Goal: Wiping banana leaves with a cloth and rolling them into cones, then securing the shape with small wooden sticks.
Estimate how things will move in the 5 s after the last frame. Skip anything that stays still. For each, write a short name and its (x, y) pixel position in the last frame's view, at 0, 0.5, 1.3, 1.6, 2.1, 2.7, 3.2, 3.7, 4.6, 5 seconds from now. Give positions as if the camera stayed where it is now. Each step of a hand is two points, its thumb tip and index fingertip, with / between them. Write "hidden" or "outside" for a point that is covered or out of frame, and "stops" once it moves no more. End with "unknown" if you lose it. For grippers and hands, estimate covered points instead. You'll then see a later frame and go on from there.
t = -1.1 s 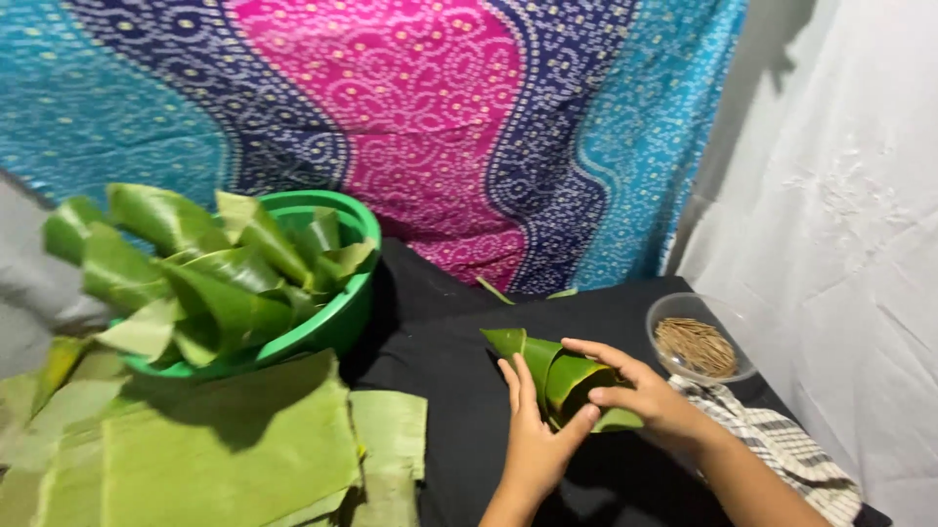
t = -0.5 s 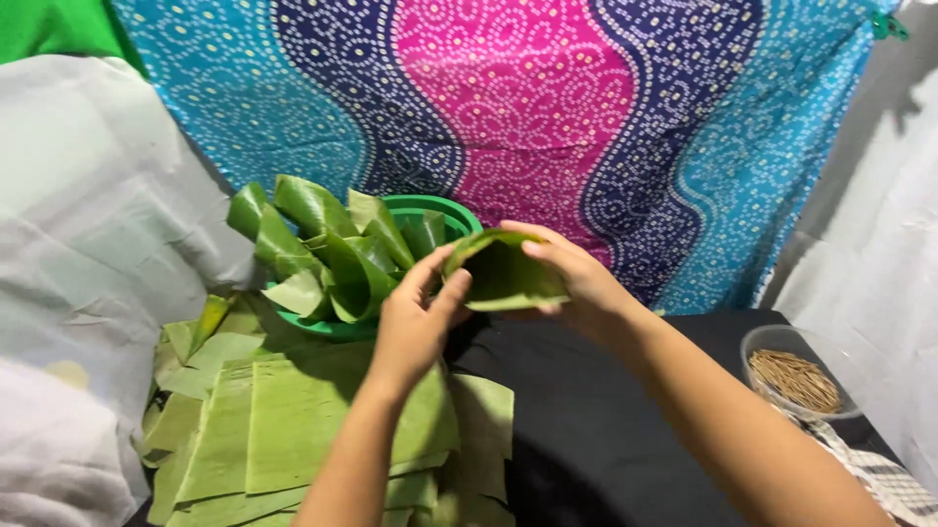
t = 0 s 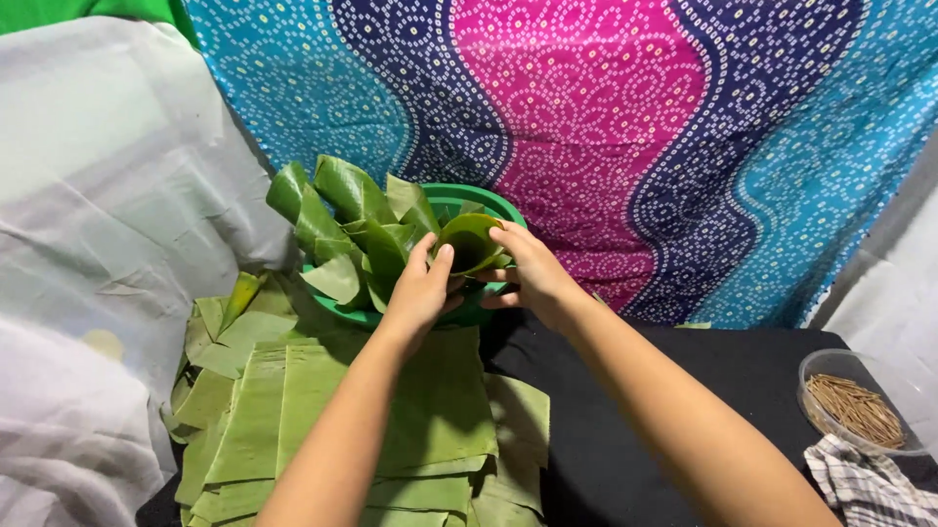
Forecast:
flat banana leaf sheet: (396, 403) (396, 403) (388, 380) (481, 394) (650, 457) (672, 446) (642, 466) (625, 469) (645, 457) (644, 451)
checkered white cloth: (872, 486) (872, 486) (872, 486) (872, 486) (857, 481) (599, 446) (619, 429) (657, 422) (830, 468) (849, 471)
left hand: (449, 245)/(432, 239) (438, 315)/(442, 292) (334, 421)/(321, 396) (394, 461)/(390, 415) (582, 507)/(565, 458) (555, 496)/(546, 461) (558, 506)/(550, 491) (552, 499)/(548, 489) outside/(581, 491) outside/(587, 507)
right hand: (493, 229)/(489, 219) (510, 264)/(531, 234) (476, 387)/(483, 370) (604, 381)/(612, 397) (816, 486)/(843, 436) (591, 459)/(591, 413) (612, 444)/(596, 402) (646, 430)/(636, 391) (809, 508)/(764, 449) (780, 498)/(765, 485)

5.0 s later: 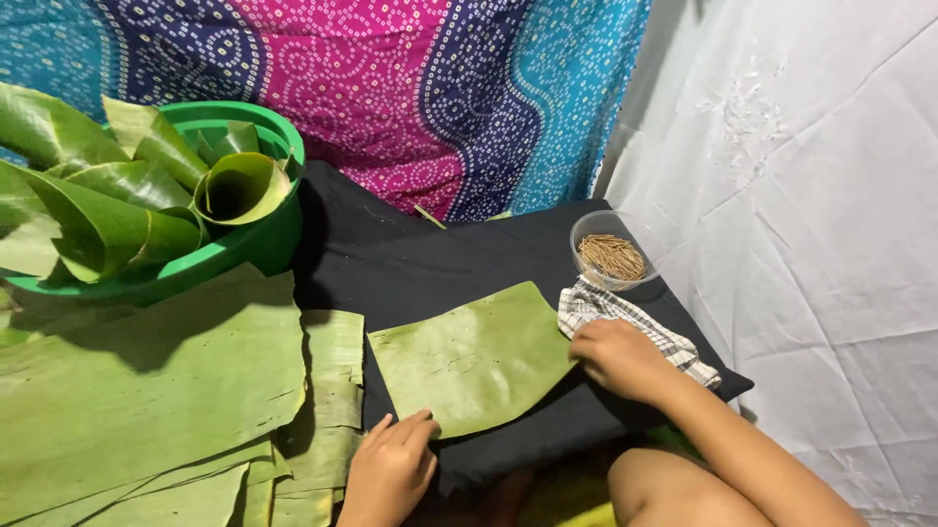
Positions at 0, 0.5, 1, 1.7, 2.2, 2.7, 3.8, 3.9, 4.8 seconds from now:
flat banana leaf sheet: (472, 360) (493, 364) (464, 374) (477, 351) (460, 384) (475, 350) (477, 343) (472, 358) (459, 353)
checkered white cloth: (633, 326) (633, 326) (608, 325) (416, 379) (514, 311) (418, 376) (449, 391) (464, 373) (654, 347)
left hand: (424, 456)/(431, 427) (360, 354)/(377, 335) (424, 441)/(399, 398) (416, 453)/(391, 412) (419, 447)/(396, 412) (416, 448)/(391, 417) (413, 450)/(394, 437) (411, 450)/(396, 432) (411, 465)/(422, 435)
right hand: (589, 364)/(577, 357) (557, 253)/(553, 245) (599, 336)/(591, 298) (402, 450)/(376, 399) (485, 325)/(472, 297) (387, 383)/(370, 349) (425, 431)/(404, 400) (442, 407)/(422, 383) (582, 351)/(560, 318)

